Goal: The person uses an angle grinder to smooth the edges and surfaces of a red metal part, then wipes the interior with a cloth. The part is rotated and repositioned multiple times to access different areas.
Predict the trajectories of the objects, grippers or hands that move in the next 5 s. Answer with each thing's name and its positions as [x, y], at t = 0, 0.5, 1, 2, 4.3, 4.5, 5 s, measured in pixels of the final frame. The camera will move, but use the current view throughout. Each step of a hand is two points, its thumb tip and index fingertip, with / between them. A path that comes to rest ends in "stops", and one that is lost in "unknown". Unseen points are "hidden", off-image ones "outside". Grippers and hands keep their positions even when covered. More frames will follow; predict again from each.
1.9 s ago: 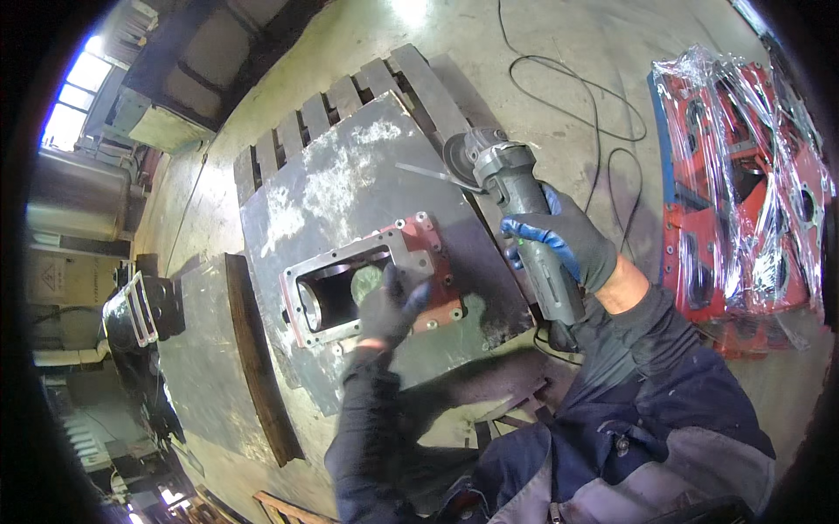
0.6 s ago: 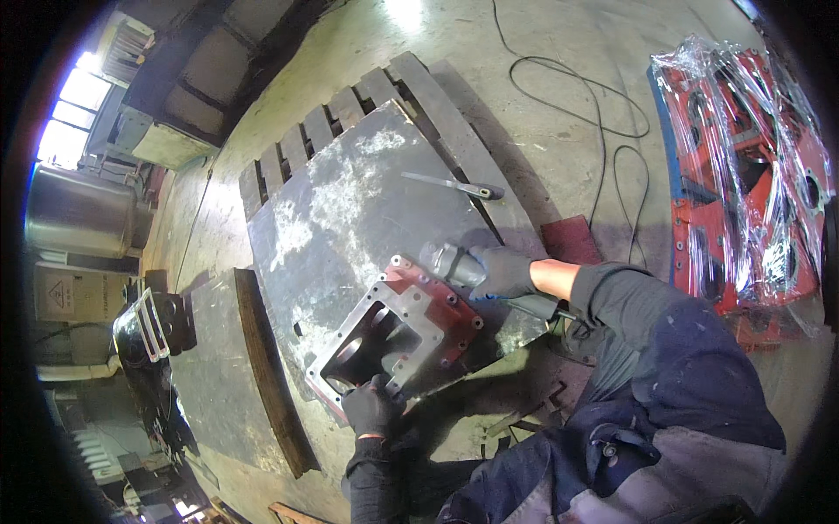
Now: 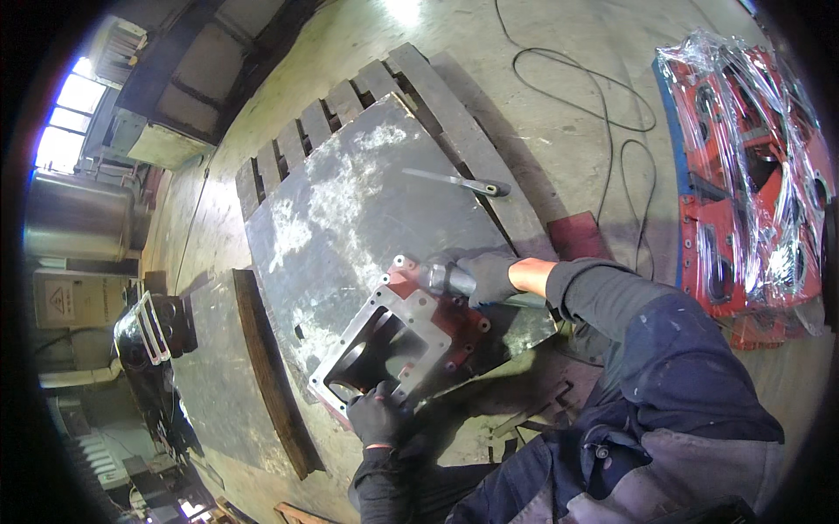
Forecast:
red metal gearbox housing: [400, 338] [397, 338] [395, 340] [396, 341] [366, 301] [362, 302] [403, 329]
gray corded angle grinder: [472, 282] [509, 276] [511, 301] [543, 301] [550, 263] [551, 266] [548, 278]
left hand: [407, 398]/[392, 389] [406, 397]/[392, 389] [411, 393]/[390, 390] [416, 389]/[395, 387] [391, 339]/[357, 318] [385, 366]/[351, 344] [451, 359]/[418, 367]
right hand: [473, 312]/[463, 279] [494, 295]/[497, 261] [518, 325]/[505, 289] [533, 322]/[528, 286] [540, 281]/[536, 248] [541, 287]/[532, 252] [534, 298]/[525, 261]

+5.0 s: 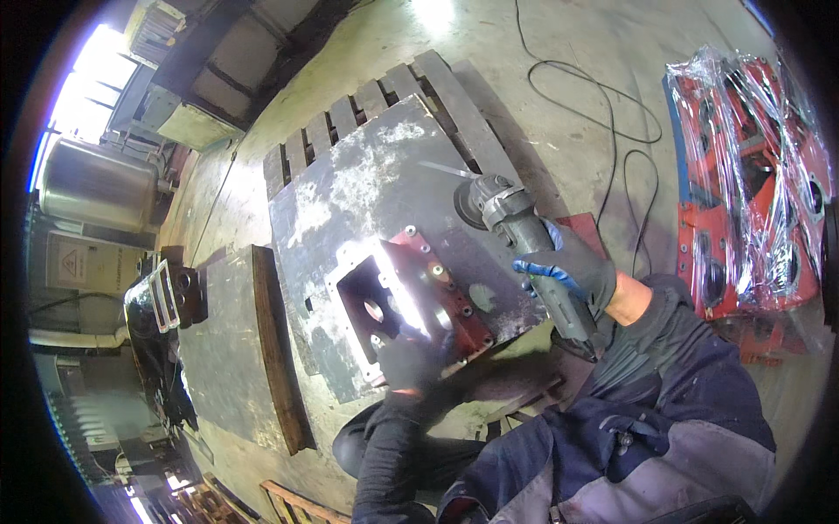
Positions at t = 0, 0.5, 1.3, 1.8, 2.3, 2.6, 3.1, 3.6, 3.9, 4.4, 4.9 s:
gray corded angle grinder: [531, 252] [501, 271] [481, 265] [501, 283] [500, 286] [502, 288] [520, 304] [528, 306] [535, 318] [542, 321] [543, 323]
left hand: [445, 333]/[414, 339] [457, 360]/[430, 356] [456, 353]/[435, 346] [462, 359]/[433, 350] [446, 357]/[428, 345] [448, 357]/[428, 344] [458, 360]/[427, 344] [461, 360]/[429, 348] stops
right hand: [516, 265]/[513, 238] [486, 289]/[490, 251] [463, 282]/[468, 259] [485, 300]/[490, 268] [487, 305]/[489, 276] [484, 301]/[487, 278] [509, 322]/[508, 280] [510, 322]/[514, 289] [521, 338]/[526, 307] [531, 344]/[533, 308] [530, 343]/[532, 317]

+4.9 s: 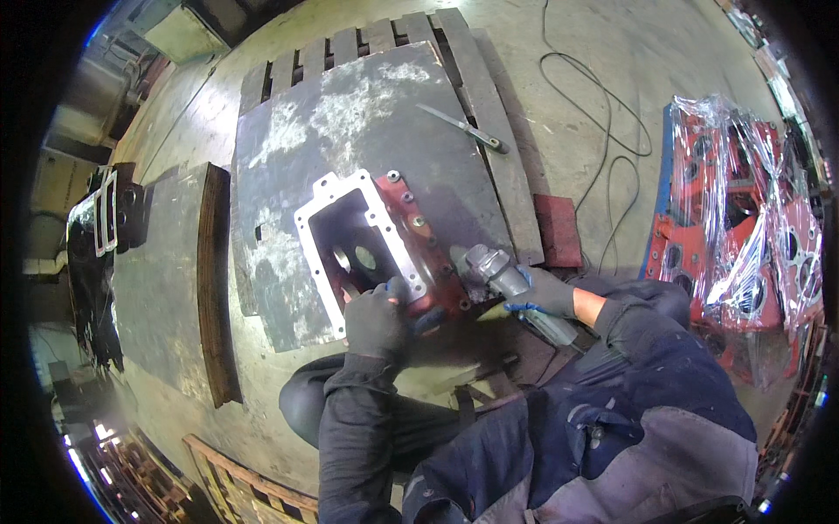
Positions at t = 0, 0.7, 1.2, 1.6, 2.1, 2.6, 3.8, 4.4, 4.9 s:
red metal gearbox housing: [379, 253] [381, 217] [381, 218] [379, 218] [378, 223] [371, 225] stops
gray corded angle grinder: [518, 291] [536, 271] [536, 285] [525, 276] [507, 309] [497, 323] [506, 186] [491, 165] [462, 176]
left hand: [431, 309]/[399, 297] [448, 225]/[407, 234] [447, 226]/[407, 230] [451, 226]/[409, 233] [420, 245]/[392, 219] [311, 223]/[310, 212] [250, 242]/[264, 231] [507, 311]/[506, 302] [492, 292]/[491, 285]
right hand: [503, 308]/[504, 284] [515, 283]/[520, 255] [517, 291]/[520, 273] [510, 292]/[518, 262] [496, 329]/[494, 287] [492, 346]/[487, 301] [494, 191]/[496, 170] [485, 171]/[489, 162] [469, 167]/[471, 160]

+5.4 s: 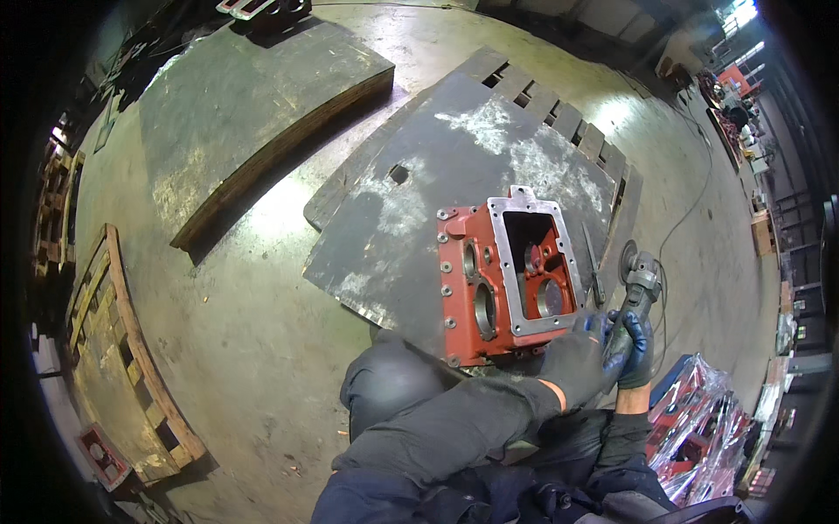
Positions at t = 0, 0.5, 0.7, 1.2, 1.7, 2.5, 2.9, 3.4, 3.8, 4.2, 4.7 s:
gray corded angle grinder: [631, 312] [626, 328] [629, 332] [645, 336] [686, 344] [686, 328] [685, 324] [681, 322] [655, 315] [606, 283] [586, 275]
left hand: [617, 353]/[595, 322] [607, 323]/[605, 323] [603, 312]/[615, 324] [609, 339]/[607, 337] [546, 288]/[539, 281] [543, 317]/[533, 320] [549, 322]/[541, 323] [541, 314]/[530, 319] [556, 310]/[538, 319] [545, 303]/[542, 298] [539, 250]/[544, 263]
right hand: [632, 314]/[623, 311] [621, 333]/[625, 312] [614, 342]/[619, 315] [605, 349]/[618, 320] [652, 351]/[641, 337] [653, 339]/[638, 329] [652, 334]/[636, 325] [648, 334]/[634, 322] [625, 321]/[618, 306] [575, 300]/[597, 275] [571, 287]/[572, 272]

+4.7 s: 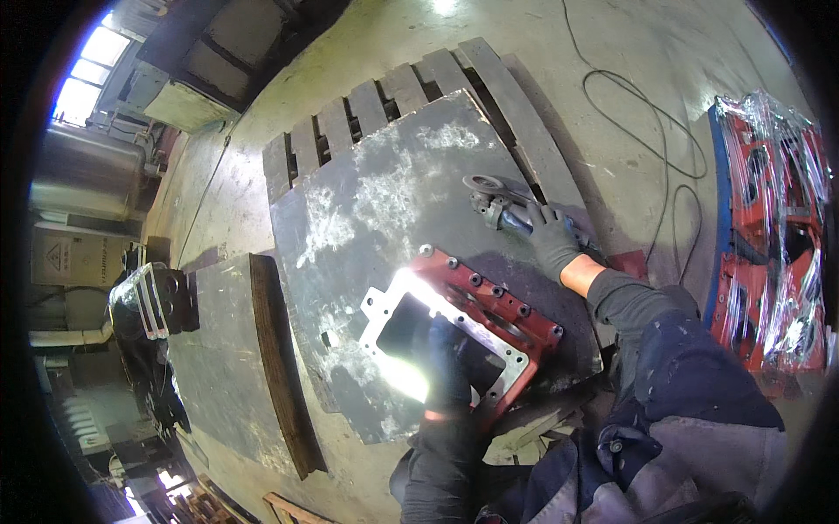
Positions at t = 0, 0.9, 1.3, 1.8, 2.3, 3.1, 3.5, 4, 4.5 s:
red metal gearbox housing: [459, 337] [454, 342] [432, 370] [430, 371] [455, 348] [438, 325] [458, 313] [452, 330] [487, 308]
left hand: [438, 324]/[452, 330] [453, 344]/[457, 325] [391, 402]/[400, 385] [388, 391]/[397, 373] [410, 366]/[424, 355] [432, 354]/[447, 348] [489, 334]/[491, 342] [378, 353]/[376, 342] [445, 365]/[456, 347]
right hand: [534, 239]/[522, 222] [494, 419]/[499, 367] [453, 487]/[450, 425] [443, 474]/[457, 417] [486, 359]/[493, 345] [513, 326]/[505, 326] [531, 282]/[529, 265] [505, 334]/[490, 309] [537, 304]/[530, 296]

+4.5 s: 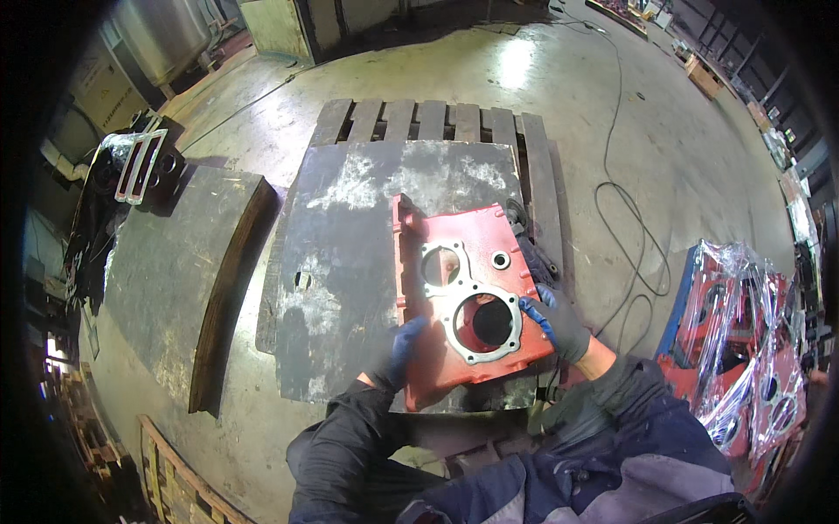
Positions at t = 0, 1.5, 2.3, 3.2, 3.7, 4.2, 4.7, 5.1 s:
red metal gearbox housing: [469, 299] [433, 302] [439, 267] [427, 253] [424, 260] [452, 298] [441, 339] [429, 346]
left hand: [420, 327]/[432, 320] [380, 316]/[393, 317] [306, 250]/[353, 222] [314, 238]/[345, 210] [345, 244]/[366, 240] [381, 275]/[379, 281] [373, 318]/[366, 305] [374, 327]/[365, 317]
right hand: [519, 300]/[512, 296] [490, 367]/[494, 318] [514, 165]/[486, 180] [480, 137]/[464, 157] [502, 156]/[480, 164] [546, 302]/[518, 282] [446, 388]/[421, 382] [476, 378]/[473, 385]

